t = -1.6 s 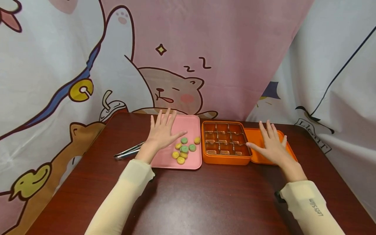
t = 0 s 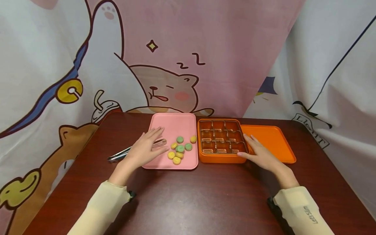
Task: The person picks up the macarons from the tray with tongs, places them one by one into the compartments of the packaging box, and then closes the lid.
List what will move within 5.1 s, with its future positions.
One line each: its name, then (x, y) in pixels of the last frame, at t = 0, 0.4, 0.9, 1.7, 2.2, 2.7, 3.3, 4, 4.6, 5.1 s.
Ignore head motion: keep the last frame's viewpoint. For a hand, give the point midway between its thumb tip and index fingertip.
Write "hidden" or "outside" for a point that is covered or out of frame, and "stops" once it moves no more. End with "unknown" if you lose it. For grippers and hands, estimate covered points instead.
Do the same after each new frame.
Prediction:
metal tongs: (130, 151) (130, 151) (130, 151) (139, 145) (140, 144) (140, 145) (140, 144) (139, 144) (142, 143) (145, 143)
left hand: (170, 138) (165, 140) (154, 138) (146, 142) (145, 144) (146, 145) (146, 146) (144, 145) (148, 144) (151, 143)

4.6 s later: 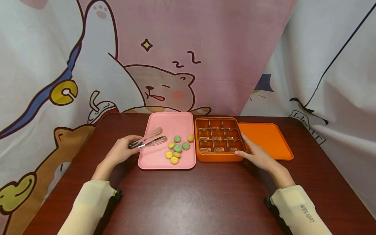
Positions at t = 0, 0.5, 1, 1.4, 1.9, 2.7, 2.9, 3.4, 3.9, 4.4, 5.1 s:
metal tongs: (139, 144) (142, 144) (145, 144) (149, 147) (151, 148) (152, 147) (151, 146) (150, 144) (152, 143) (156, 141) (167, 138)
green macaron: (177, 148) (177, 148) (177, 148) (177, 148) (177, 148) (177, 145) (177, 142) (176, 140) (178, 138) (182, 137) (193, 134)
left hand: (145, 144) (148, 143) (152, 144) (157, 147) (160, 149) (161, 148) (160, 147) (160, 145) (162, 143) (166, 142) (177, 139)

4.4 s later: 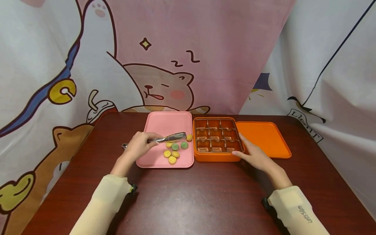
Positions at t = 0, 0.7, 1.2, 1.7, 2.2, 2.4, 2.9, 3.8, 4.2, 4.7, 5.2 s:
metal tongs: (156, 140) (166, 137) (175, 137) (184, 135) (195, 135) (199, 135) (207, 138) (210, 140) (209, 139) (205, 137) (199, 135)
green macaron: (182, 136) (193, 133) (201, 133) (211, 132) (222, 133) (226, 134) (233, 138) (231, 150) stops
left hand: (165, 141) (176, 138) (184, 137) (193, 136) (205, 135) (209, 136) (216, 139) (219, 141) (216, 140) (213, 137) (207, 136)

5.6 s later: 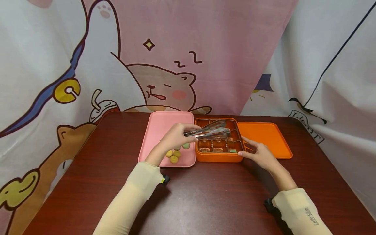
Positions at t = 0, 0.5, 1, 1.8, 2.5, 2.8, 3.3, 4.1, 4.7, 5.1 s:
metal tongs: (196, 133) (186, 134) (175, 135) (158, 138) (147, 144) (146, 146) (146, 147) (146, 147) (145, 146) (144, 144)
yellow macaron: (171, 144) (171, 144) (171, 144) (171, 144) (171, 144) (171, 144) (171, 144) (170, 141) (168, 139) (167, 137)
left hand: (204, 134) (194, 134) (183, 136) (166, 139) (154, 144) (155, 146) (154, 147) (153, 146) (151, 145) (150, 144)

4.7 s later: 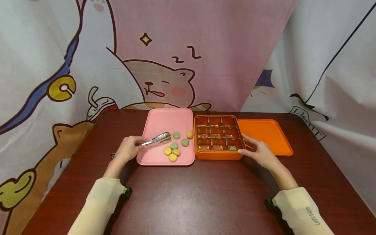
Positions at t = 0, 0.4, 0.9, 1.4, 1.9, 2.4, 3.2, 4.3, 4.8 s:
metal tongs: (143, 144) (142, 143) (145, 142) (152, 140) (161, 138) (170, 136) (184, 136) (196, 139) (196, 138)
yellow macaron: (167, 137) (166, 135) (169, 132) (176, 131) (185, 131) (195, 130) (210, 132) (218, 147) (218, 147)
left hand: (150, 144) (149, 143) (152, 141) (160, 139) (169, 138) (179, 136) (193, 136) (204, 140) (204, 140)

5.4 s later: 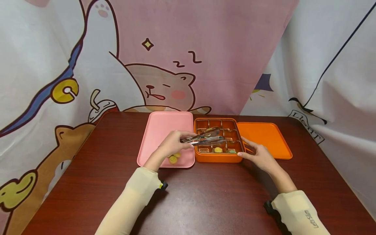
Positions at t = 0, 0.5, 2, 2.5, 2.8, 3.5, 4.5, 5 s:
metal tongs: (192, 140) (186, 138) (169, 141) (155, 143) (148, 145) (143, 152) stops
left hand: (199, 141) (195, 140) (178, 142) (164, 144) (156, 146) (151, 152) stops

